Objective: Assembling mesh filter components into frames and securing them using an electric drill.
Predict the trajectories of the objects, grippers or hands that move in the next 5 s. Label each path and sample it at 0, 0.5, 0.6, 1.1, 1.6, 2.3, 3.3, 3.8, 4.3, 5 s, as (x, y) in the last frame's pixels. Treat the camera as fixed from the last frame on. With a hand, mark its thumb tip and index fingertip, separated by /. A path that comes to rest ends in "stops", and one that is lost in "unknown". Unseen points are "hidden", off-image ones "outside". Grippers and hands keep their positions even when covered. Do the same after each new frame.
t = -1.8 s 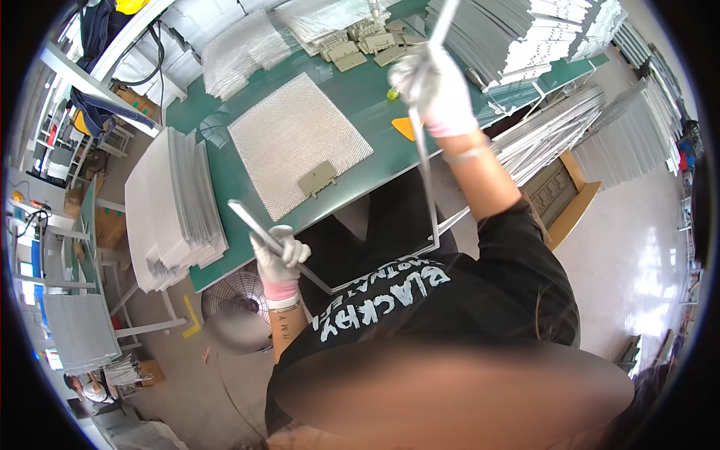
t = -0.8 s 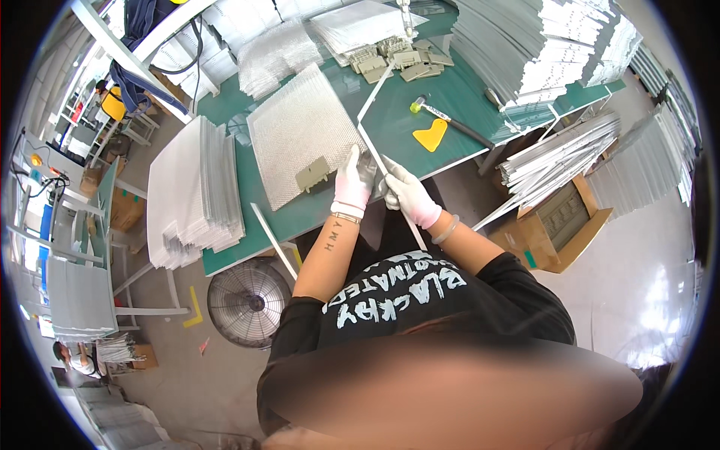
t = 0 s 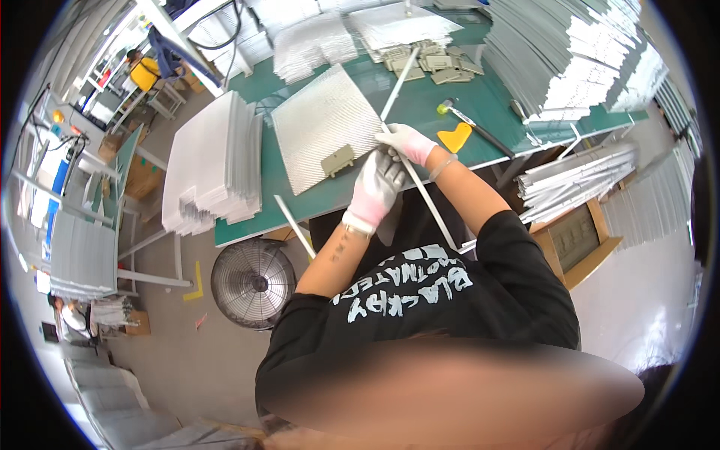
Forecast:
aluminum frame strip: (421, 189) (430, 188) (436, 185) (445, 184) (422, 168) (358, 162) (359, 157) (352, 150) (347, 126) (334, 103)
silver mesh sheet with latch: (326, 126) (335, 127) (342, 118) (331, 83) (304, 63) (294, 1) (337, 87) (338, 107) stops
left hand: (374, 157)/(385, 150) (294, 173)/(285, 157) (300, 173)/(287, 152) (298, 193)/(268, 166) (248, 173)/(239, 148) (268, 106)/(260, 97) (287, 135)/(278, 122) (257, 121)/(253, 107) (273, 154)/(273, 157) (269, 120)/(257, 105)
right hand: (377, 137)/(378, 140) (401, 136)/(400, 137) (410, 134)/(408, 136) (439, 140)/(431, 132) (417, 106)/(418, 115) (408, 61)/(405, 47) (417, 83)/(414, 75) (423, 54)/(414, 49) (451, 93)/(443, 96) (418, 49)/(384, 27)

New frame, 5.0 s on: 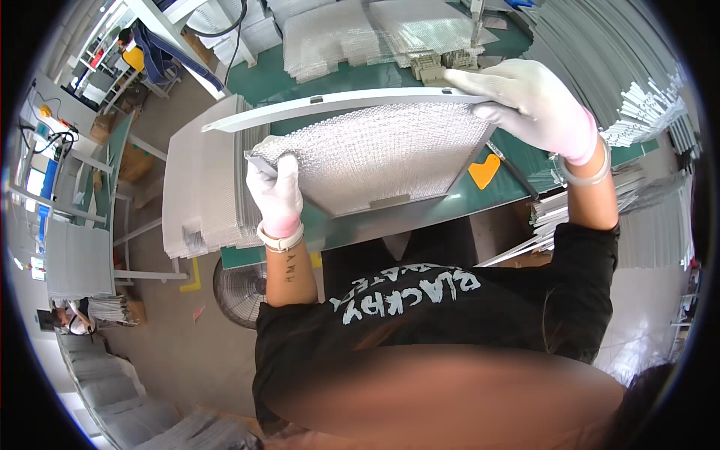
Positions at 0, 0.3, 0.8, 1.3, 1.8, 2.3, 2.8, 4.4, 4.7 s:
aluminum frame strip: (377, 157) (375, 161) (371, 172) (366, 164) (365, 167) (370, 167) (386, 142) (357, 135) (371, 128)
silver mesh sheet with latch: (377, 157) (375, 161) (371, 175) (366, 167) (366, 170) (370, 170) (399, 140) (351, 136) (362, 128)
small green-tipped mallet: (510, 166) (510, 166) (510, 166) (510, 166) (510, 166) (510, 166) (498, 152) (515, 164) (522, 155)
left hand: (288, 157)/(272, 137) (288, 156)/(272, 136) (292, 150)/(251, 134) (284, 134)/(253, 127) (270, 137)/(236, 122) (272, 136)/(255, 122) (397, 104)/(418, 89) (472, 136)/(450, 131) (475, 143)/(454, 144)
right hand: (485, 107)/(453, 73) (466, 111)/(417, 93) (411, 130)/(378, 116) (399, 113)/(345, 100) (396, 119)/(340, 108) (397, 121)/(350, 105) (512, 173)/(512, 157) (531, 191)/(521, 161) (520, 49)/(531, 20)

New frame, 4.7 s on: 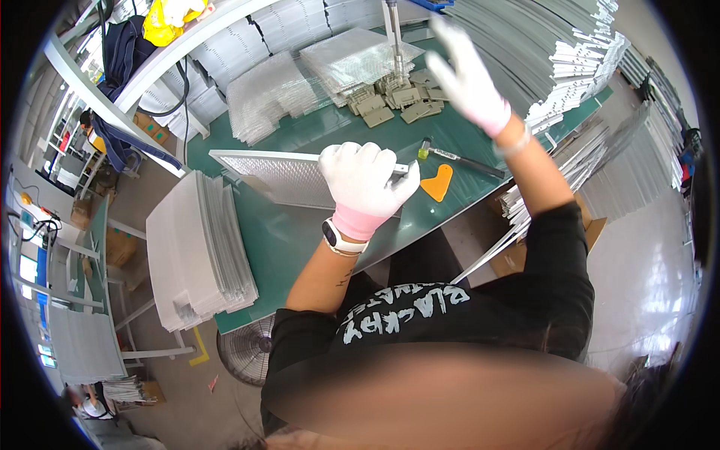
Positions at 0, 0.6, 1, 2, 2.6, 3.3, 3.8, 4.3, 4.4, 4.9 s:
aluminum frame strip: (309, 180) (313, 164) (311, 163) (313, 169) (386, 206) (400, 205) (315, 173) (332, 242) (342, 240) (380, 256)
silver mesh sheet with latch: (302, 182) (308, 164) (307, 163) (307, 169) hidden hidden (303, 168) (332, 242) (342, 240) (395, 261)
orange electric drill with screw feeder: (394, 28) (371, 38) (375, 45) (334, 55) (312, 86) (291, 100) (323, 65) (348, 53) (349, 59) (339, 112)
left hand: (410, 165)/(388, 172) (413, 138)/(400, 135) (421, 136)/(405, 135) (407, 144)/(401, 134) (414, 154)/(399, 143) (403, 162)/(390, 158) (402, 168)/(390, 151) (346, 322)/(339, 319) (344, 322)/(345, 319) (372, 243)/(359, 242)
right hand: (432, 59)/(435, 25) outside outside outside (330, 10)/(293, 13) (298, 53)/(260, 66) outside outside outside (363, 26)/(360, 21)

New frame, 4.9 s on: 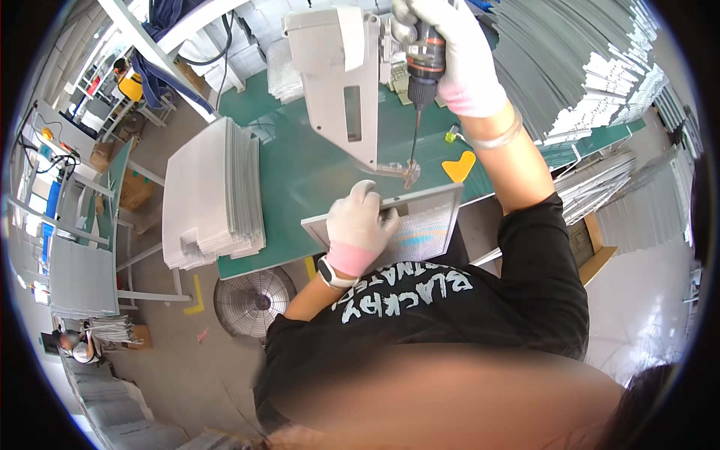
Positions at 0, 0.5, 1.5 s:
aluminum frame strip: (394, 223) (407, 230) (408, 233)
silver mesh sheet with latch: (407, 231) (418, 235) (423, 237)
orange electric drill with screw feeder: (382, 67) (377, 94) (380, 123)
left hand: (388, 209)/(376, 205) (397, 224)/(385, 217) (406, 228)/(398, 215)
right hand: outside (406, 57)/(405, 65) (398, 133)/(378, 84)

